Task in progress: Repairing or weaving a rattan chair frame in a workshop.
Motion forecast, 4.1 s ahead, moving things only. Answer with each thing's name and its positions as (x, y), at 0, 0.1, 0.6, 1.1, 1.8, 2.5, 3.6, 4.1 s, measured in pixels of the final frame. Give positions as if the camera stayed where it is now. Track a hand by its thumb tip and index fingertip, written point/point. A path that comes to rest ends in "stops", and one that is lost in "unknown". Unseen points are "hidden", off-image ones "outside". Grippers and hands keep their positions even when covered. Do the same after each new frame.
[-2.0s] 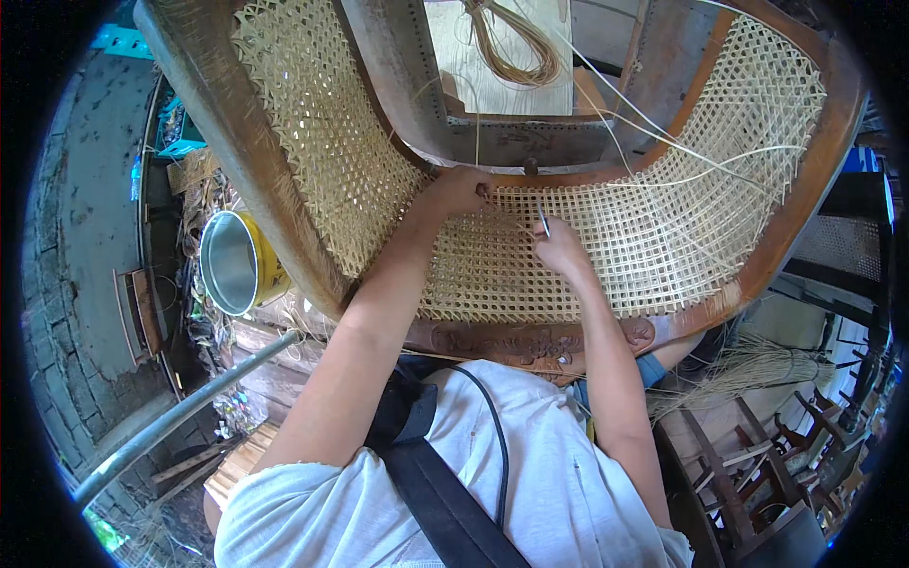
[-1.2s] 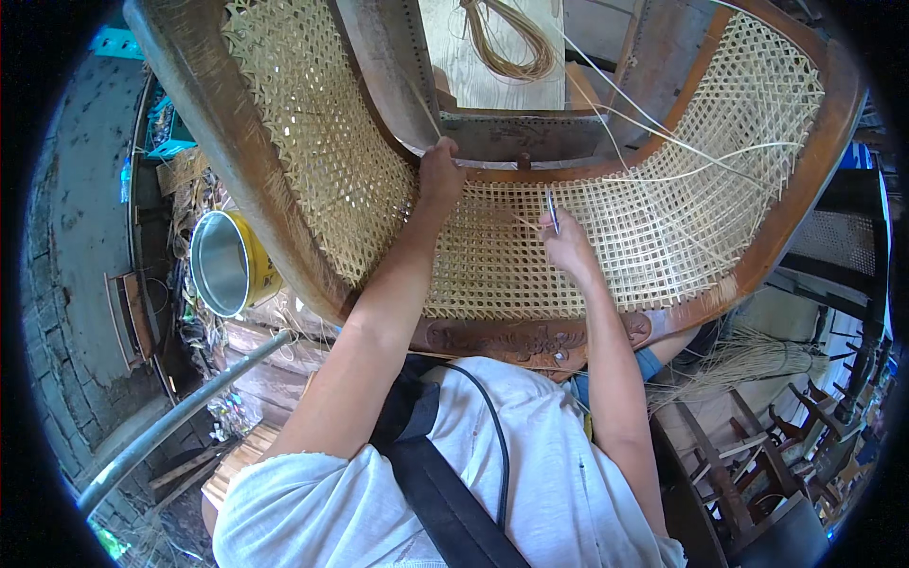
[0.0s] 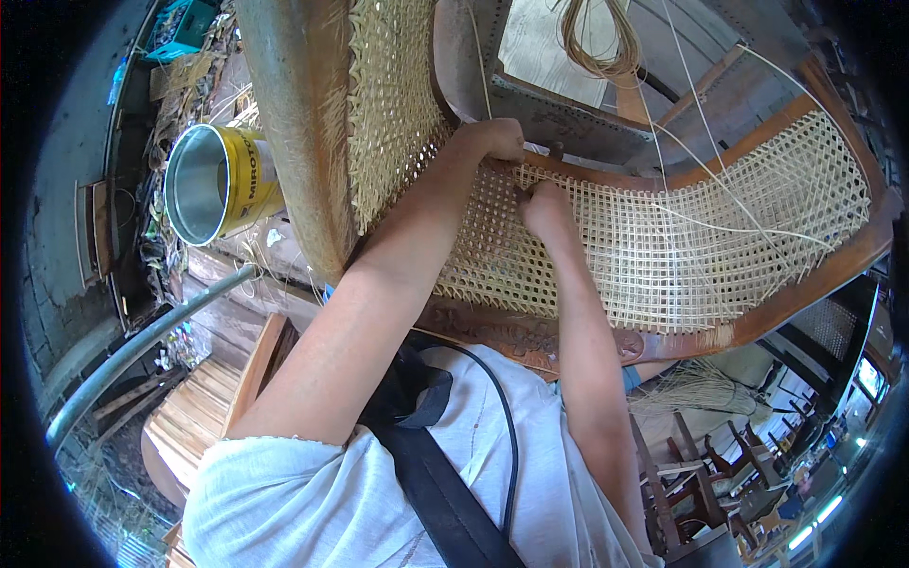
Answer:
small metal weaving tweezers: (525, 193) (524, 194) (537, 178) (565, 203) (535, 206) (537, 211) (562, 213) (535, 214)
long thin rattan strand: (520, 165) (519, 167) (521, 165) (521, 181) (523, 187) (526, 199) (532, 194) (524, 200)
left hand: (517, 159)/(512, 155) (516, 164)/(510, 162) (505, 167)/(510, 166) (504, 180)/(510, 173) (525, 176)/(516, 172) (523, 186)/(518, 180) (537, 184)/(526, 189) (532, 181)/(520, 187)
right hand: (525, 202)/(532, 198) (523, 203)/(531, 200) (531, 194)/(543, 192) (555, 224)/(556, 212) (541, 211)/(547, 209) (550, 219)/(550, 217) (561, 221)/(568, 219) (537, 228)/(540, 224)

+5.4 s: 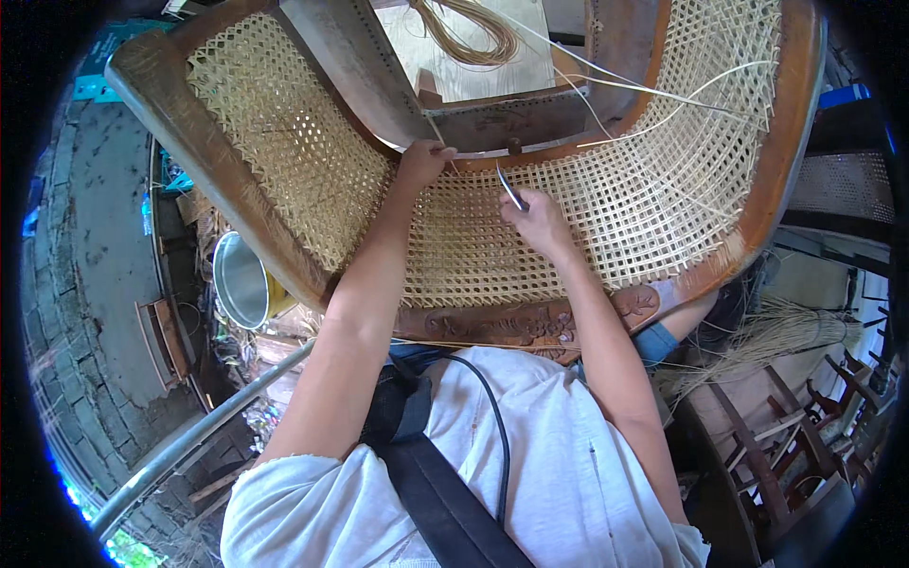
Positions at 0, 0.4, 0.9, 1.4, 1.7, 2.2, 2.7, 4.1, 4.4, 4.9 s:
small metal weaving tweezers: (510, 190) (555, 207) (682, 255) (522, 195) (525, 223) (520, 221) (518, 200) (529, 225) (552, 221) (548, 218)
long thin rattan strand: (454, 166) (457, 168) (615, 252) (552, 175) (510, 199) (513, 199) (511, 200) (526, 212) (537, 210) (512, 196)
left hand: (453, 153)/(444, 157) (454, 154)/(446, 158) (591, 240)/(589, 229) (569, 174)/(575, 166) (499, 192)/(499, 184) (505, 181)/(504, 171) (514, 201)/(509, 190) (521, 200)/(520, 194) (523, 214)/(527, 205) (503, 197)/(514, 186)
right hand: (503, 207)/(504, 204) (556, 237)/(558, 233) (657, 270)/(653, 279) (511, 193)/(512, 187) (535, 230)/(538, 223) (524, 227)/(530, 225) (525, 224)/(533, 211) (533, 233)/(543, 233) (551, 232)/(564, 229) (548, 250)/(552, 234)

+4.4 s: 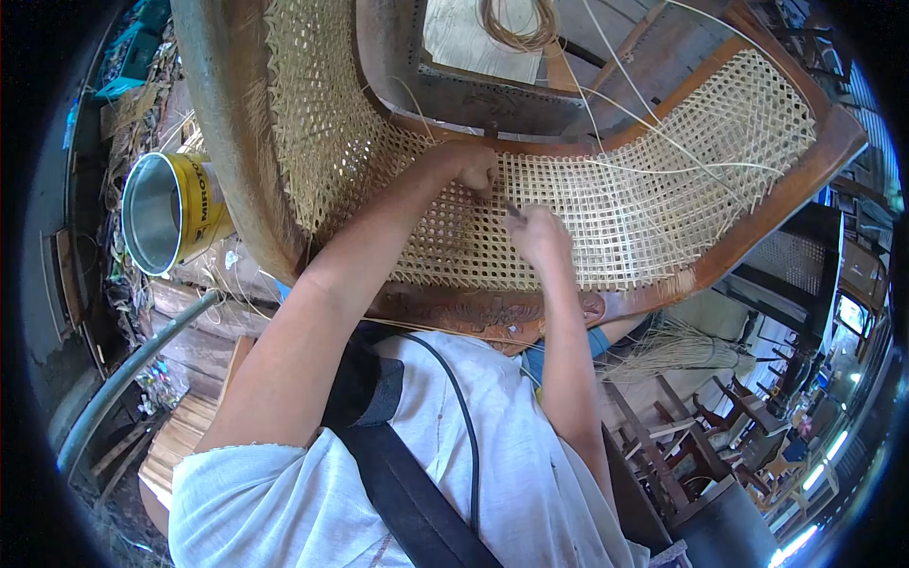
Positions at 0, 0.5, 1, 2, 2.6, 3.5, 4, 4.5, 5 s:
small metal weaving tweezers: (514, 213) (509, 209) (509, 178) (601, 246) (500, 218) (509, 208) (564, 210) (513, 228) (527, 228)
long thin rattan strand: (496, 197) (477, 177) (484, 180) (558, 215) (489, 190) (485, 197) (539, 219) (498, 205) (504, 216)
left hand: (482, 198)/(486, 190) (468, 176)/(481, 168) (475, 204)/(475, 190) (540, 189)/(539, 190) (485, 173)/(485, 163) (487, 193)/(486, 185) (532, 211)/(523, 210) (506, 195)/(500, 189) (493, 216)/(499, 208)
right hand: (513, 224)/(523, 223) (503, 240)/(508, 224) (497, 195)/(500, 198) (588, 255)/(588, 239) (508, 230)/(513, 232) (495, 224)/(510, 219) (554, 218)/(557, 209) (515, 235)/(516, 236) (511, 238)/(528, 249)

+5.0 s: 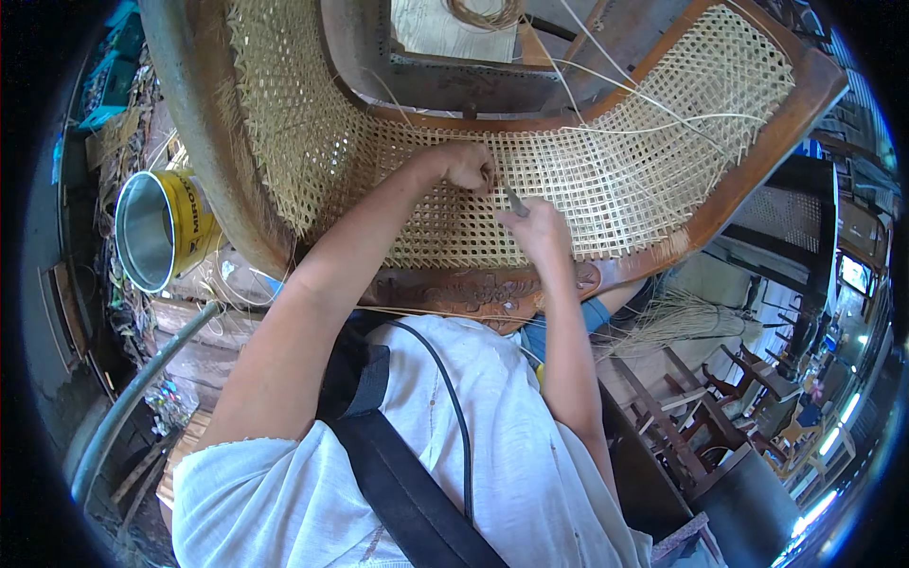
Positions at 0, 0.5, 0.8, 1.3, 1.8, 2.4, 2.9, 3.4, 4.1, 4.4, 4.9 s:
small metal weaving tweezers: (516, 203) (554, 207) (538, 225) (497, 194) (542, 217) (530, 218) (508, 217) (513, 215) (520, 203) (555, 220) (520, 228)
long thin rattan strand: (493, 195) (493, 184) (465, 171) (458, 167) (473, 187) (484, 183) (499, 195) (500, 190) (504, 193) (513, 203) (501, 206)
left hand: (481, 196)/(487, 187) (482, 180)/(496, 177) (465, 150)/(485, 147) (473, 136)/(471, 128) (469, 184)/(476, 174) (502, 172)/(499, 168) (495, 183)/(493, 176) (499, 180)/(501, 176) (498, 199)/(501, 188) (497, 202)/(509, 200) (502, 196)/(502, 194)
right hand: (500, 215)/(519, 225) (551, 229)/(549, 217) (534, 237)/(530, 232) (499, 215)/(503, 215) (548, 237)/(544, 227) (537, 231)/(541, 235) (515, 232)/(518, 229) (518, 223)/(512, 222) (524, 217)/(531, 216) (547, 239)/(554, 247) (528, 238)/(537, 236)

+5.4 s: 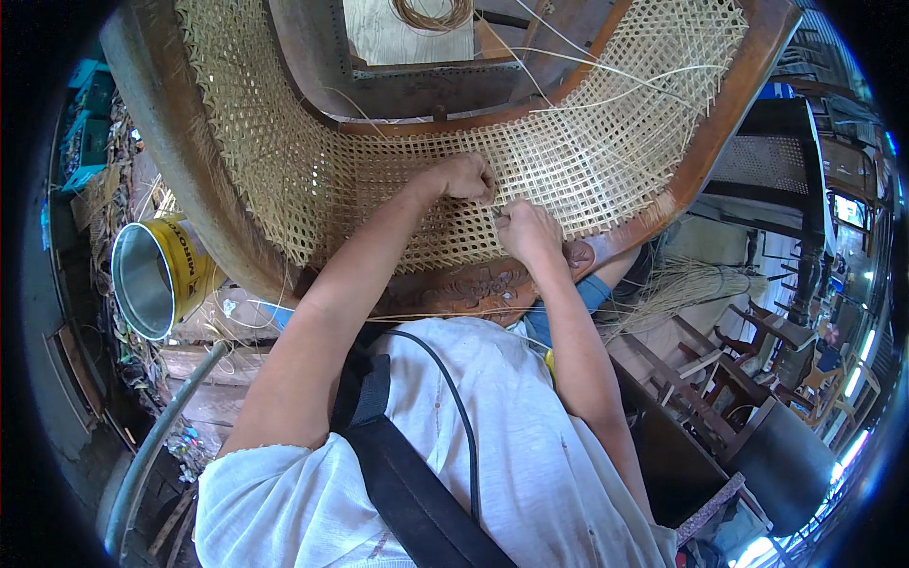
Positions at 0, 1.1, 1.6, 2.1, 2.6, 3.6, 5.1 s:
small metal weaving tweezers: (504, 213) (542, 204) (509, 222) (519, 228) (533, 206) (602, 206) (518, 212)
long thin rattan strand: (490, 204) (514, 205) (500, 208) (500, 210) (496, 200) (562, 219) (512, 210)
left hand: (488, 201)/(490, 197) (514, 201)/(515, 199) (500, 195)/(492, 192) (491, 203)/(492, 204) (485, 203)/(489, 191) (555, 211)/(553, 220) (500, 214)/(504, 208)
right hand: (506, 223)/(507, 219) (543, 212)/(548, 213) (516, 230)/(522, 230) (517, 236)/(532, 235) (530, 230)/(532, 219) (584, 213)/(570, 218) (520, 216)/(534, 221)

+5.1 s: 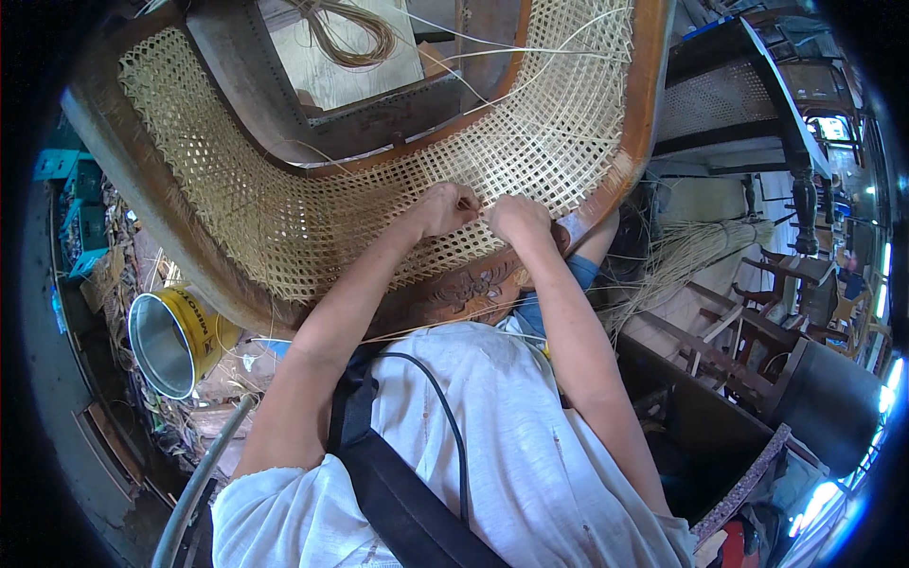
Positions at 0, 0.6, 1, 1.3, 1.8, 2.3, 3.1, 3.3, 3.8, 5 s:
small metal weaving tweezers: (487, 212) (487, 215) (573, 216) (551, 204) (501, 217) (502, 218) (559, 223) (583, 230) (520, 232) (578, 243)
long thin rattan strand: (481, 212) (474, 211) (513, 226) (535, 212) (494, 210) (493, 204) (528, 226) (548, 225) (508, 216) (545, 234)
left hand: (471, 218)/(474, 212) (468, 217)/(476, 210) (472, 220)/(479, 214) (521, 214)/(525, 209) (484, 202)/(482, 201) (485, 199)/(480, 195) (481, 222)/(485, 218) (507, 221)/(512, 215) (500, 204)/(495, 207) (498, 215)/(496, 213)
right hand: (489, 215)/(506, 217) (503, 228)/(505, 221) (549, 231)/(558, 227) (552, 220)/(561, 215) (509, 228)/(513, 225) (508, 227)/(515, 224) (560, 228)/(574, 229) (585, 232)/(603, 236) (530, 236)/(532, 235) (579, 242)/(599, 250)

